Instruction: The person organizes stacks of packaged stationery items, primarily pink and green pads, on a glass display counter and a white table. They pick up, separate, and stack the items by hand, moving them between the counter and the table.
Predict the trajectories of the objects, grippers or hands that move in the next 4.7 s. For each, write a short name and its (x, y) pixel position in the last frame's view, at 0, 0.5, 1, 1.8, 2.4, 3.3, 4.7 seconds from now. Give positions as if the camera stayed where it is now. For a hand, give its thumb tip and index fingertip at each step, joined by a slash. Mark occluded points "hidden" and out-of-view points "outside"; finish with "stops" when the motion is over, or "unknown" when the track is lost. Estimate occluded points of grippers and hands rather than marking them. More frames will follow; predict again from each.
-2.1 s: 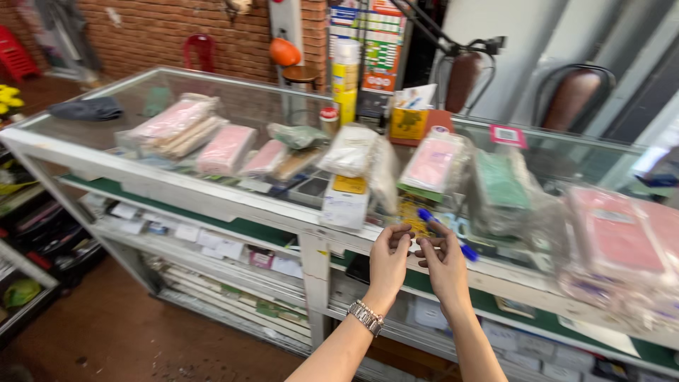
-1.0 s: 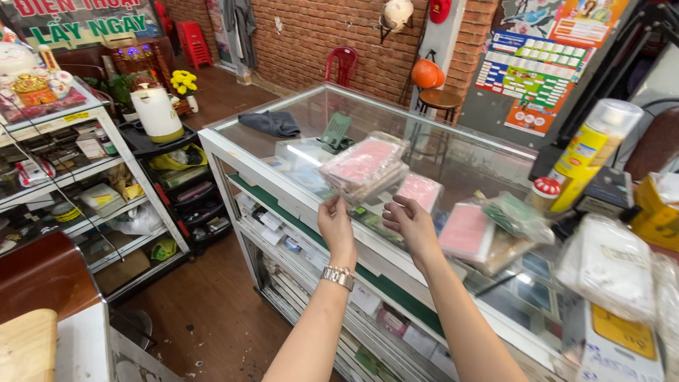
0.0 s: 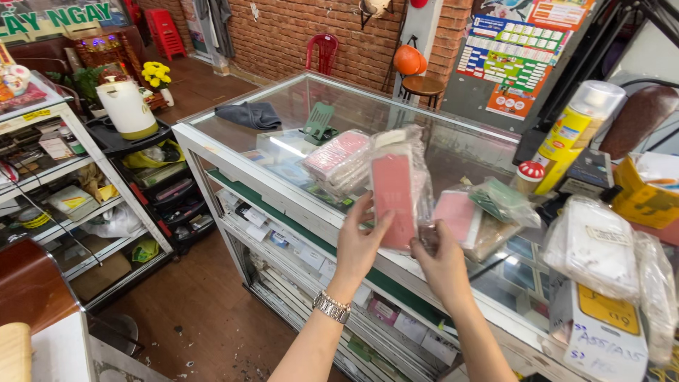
pink packet with tan sticker: (395, 196) (404, 239) (420, 247) (423, 240) (425, 231) (450, 203) (451, 205)
stack of wrapped white packets: (344, 173) (344, 173) (344, 173) (344, 173) (344, 173) (344, 173) (340, 214)
bundle of pink and white packs: (336, 152) (336, 152) (336, 152) (336, 152) (336, 152) (336, 152) (335, 200)
clear plastic bag: (336, 152) (336, 152) (336, 152) (336, 152) (336, 152) (336, 152) (335, 200)
left hand: (390, 218)/(371, 197) (385, 242)/(389, 236) (393, 238)/(405, 242) (418, 258)/(411, 245) (419, 254)/(412, 259) (313, 187)/(311, 186) (322, 220)/(319, 221)
right hand: (412, 239)/(421, 231) (433, 257)/(427, 244) (452, 250)/(436, 241) (447, 259)/(444, 239) (440, 267)/(437, 250) (404, 200)/(413, 180) (364, 221)/(372, 217)

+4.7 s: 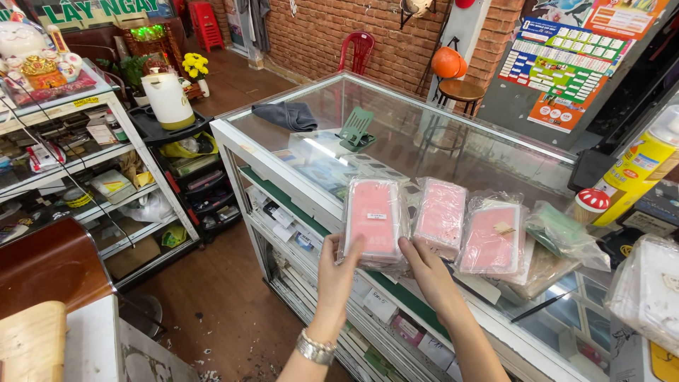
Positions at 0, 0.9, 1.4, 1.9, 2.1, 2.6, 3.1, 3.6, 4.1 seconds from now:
stack of wrapped white packets: (377, 231) (378, 236) (375, 220) (384, 216) (382, 210) (387, 200) stops
bundle of pink and white packs: (375, 218) (376, 226) (403, 210) (431, 215) (426, 216) (416, 245) (390, 369) outside outside
clear plastic bag: (375, 218) (376, 226) (405, 210) (435, 215) (431, 216) (423, 245) (398, 364) outside outside
left hand: (360, 239)/(354, 238) (352, 235)/(357, 231) (350, 220)/(342, 216) (375, 239)/(353, 227) (376, 236)/(354, 225) (378, 246)/(385, 229) outside/(370, 345) outside outside
right hand: (403, 242)/(410, 236) (402, 250)/(417, 226) (444, 208)/(444, 209) (452, 224)/(468, 217) (452, 229)/(462, 215) (462, 268)/(466, 261) (447, 372)/(445, 351) outside outside

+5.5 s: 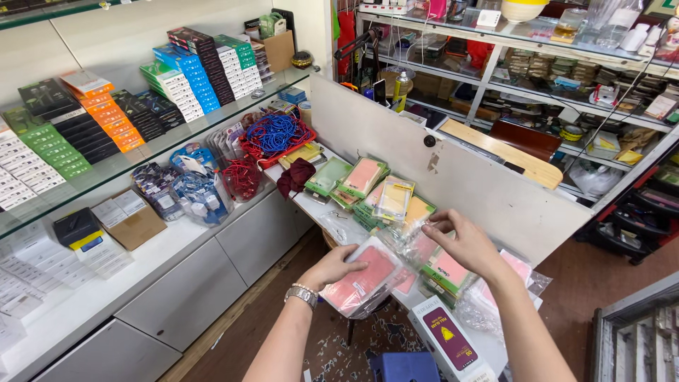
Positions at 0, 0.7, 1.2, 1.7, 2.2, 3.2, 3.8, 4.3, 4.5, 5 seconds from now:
bundle of pink and white packs: (360, 277) (384, 302) (413, 259) (388, 223) (341, 239) (364, 205) (343, 185) (353, 201) (354, 206) (357, 207)
clear plastic bag: (383, 265) (399, 292) (360, 308) (323, 248) (340, 226) (347, 262) stops
green-edged box with pink insert: (363, 176) (363, 176) (363, 176) (363, 176) (363, 176) (345, 158) (326, 132) (326, 132) (326, 132) (347, 145)
left hand: (367, 266)/(366, 255) (395, 286)/(394, 276) (367, 280)/(366, 278) (309, 226)/(317, 221) (327, 203)/(328, 206) (337, 181)/(347, 196) (339, 156)/(346, 163) (329, 174)/(331, 179) (341, 184)/(338, 190) (342, 157)/(341, 163)
right hand: (428, 229)/(435, 222) (417, 278)/(412, 260) (438, 239)/(436, 233) (419, 210)/(414, 212) (362, 233)/(366, 237) (376, 213)/(383, 218) (341, 179)/(352, 188) (353, 199)/(357, 203) (354, 204)/(357, 208) (358, 204)/(360, 209)

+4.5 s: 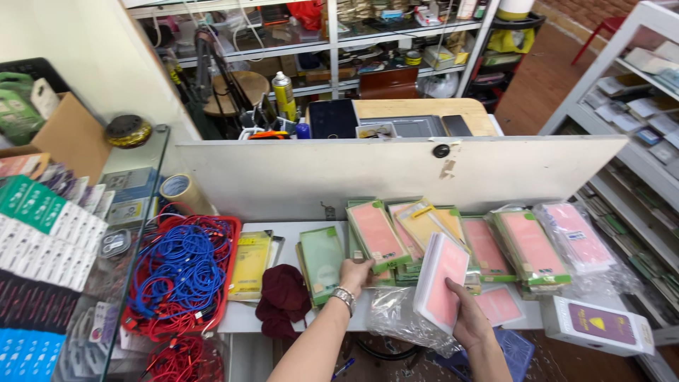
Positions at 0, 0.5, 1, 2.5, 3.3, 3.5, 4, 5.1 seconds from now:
bundle of pink and white packs: (442, 281) (449, 280) (439, 279) (409, 273) (413, 266) (447, 268) (508, 296) (427, 339)
clear plastic bag: (405, 317) (405, 317) (405, 317) (405, 317) (405, 317) (405, 317) (420, 317) (411, 324)
green-edged box with pink insert: (378, 235) (375, 218) (370, 233) stops
pale green case box: (323, 262) (323, 262) (331, 264) (333, 249) (323, 260) stops
left hand: (375, 258)/(372, 266) (356, 230)/(358, 236) (330, 253)/(319, 250) (333, 257)/(328, 258) (316, 272)/(309, 275) (318, 272)/(294, 261) (379, 303)/(372, 307) (348, 271)/(352, 273)
right hand: (451, 281)/(439, 277) (457, 279)/(445, 276) (446, 277)/(435, 275) (417, 269)/(409, 269) (422, 264)/(412, 261) (457, 265)/(445, 260) (519, 295)/(505, 285) (421, 332)/(423, 326)

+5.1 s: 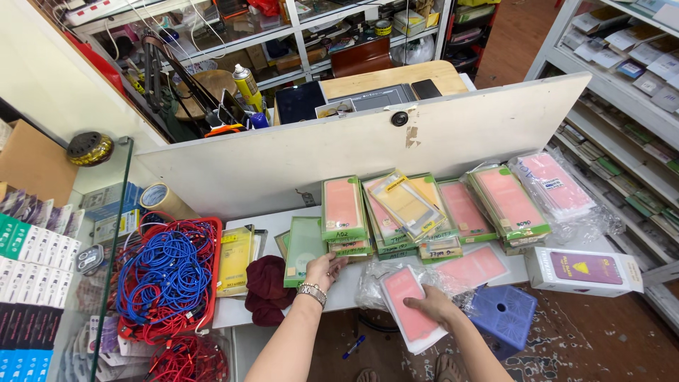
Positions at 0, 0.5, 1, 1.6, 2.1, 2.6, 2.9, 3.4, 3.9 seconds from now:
bundle of pink and white packs: (412, 307) (412, 310) (414, 301) (414, 295) (421, 292) (420, 292) (417, 294) (389, 276) (381, 277)
left hand: (333, 253)/(337, 254) (336, 266)/(343, 265) (333, 236)/(329, 246) (330, 236)/(330, 247) (327, 217)/(329, 228) (330, 222)/(331, 233) (334, 239)/(320, 234) (383, 255)/(380, 256) (372, 258)/(369, 258)
right hand: (405, 301)/(408, 295) (407, 303)/(411, 298) (413, 292)/(412, 288) (415, 285)/(413, 284) (420, 283)/(416, 281) (420, 282)/(416, 280) (418, 285)/(414, 283) (403, 263)/(401, 258) (417, 248)/(416, 235)

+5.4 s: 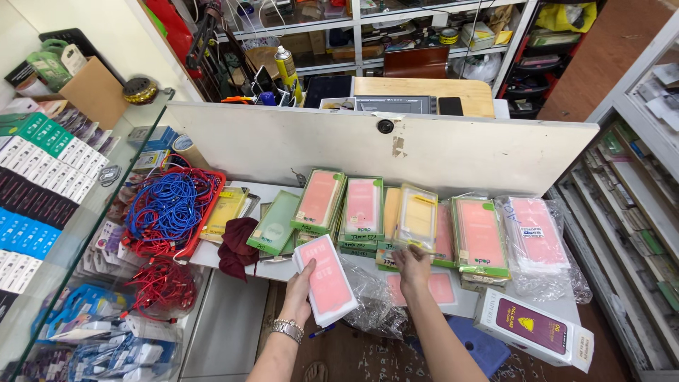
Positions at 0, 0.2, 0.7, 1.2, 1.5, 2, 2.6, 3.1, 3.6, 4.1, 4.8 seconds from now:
bundle of pink and white packs: (326, 279) (324, 279) (296, 283) (312, 289) (358, 311) (368, 315) (333, 289) (323, 291) (324, 290) (325, 301) (326, 303)
clear plastic bag: (372, 301) (372, 301) (372, 301) (372, 301) (372, 301) (326, 290) (346, 291) stops
left hand: (313, 262)/(317, 264) (312, 261)/(317, 264) (280, 247)/(287, 247) (290, 250)/(303, 254) (326, 272)/(337, 275) (324, 287)/(332, 287) (291, 227)/(296, 228) (305, 215)/(309, 217) (299, 220)/(305, 223) (306, 225)/(311, 225) (303, 219)/(310, 223)
right hand: (404, 248)/(413, 245) (388, 251)/(392, 246) (289, 280)/(300, 260) (310, 285)/(332, 270) (360, 305)/(368, 294) (367, 311)/(371, 298) (331, 283)/(337, 276) (322, 285)/(331, 280) (323, 284)/(332, 281) (322, 294)/(335, 288) (325, 297)/(339, 293)

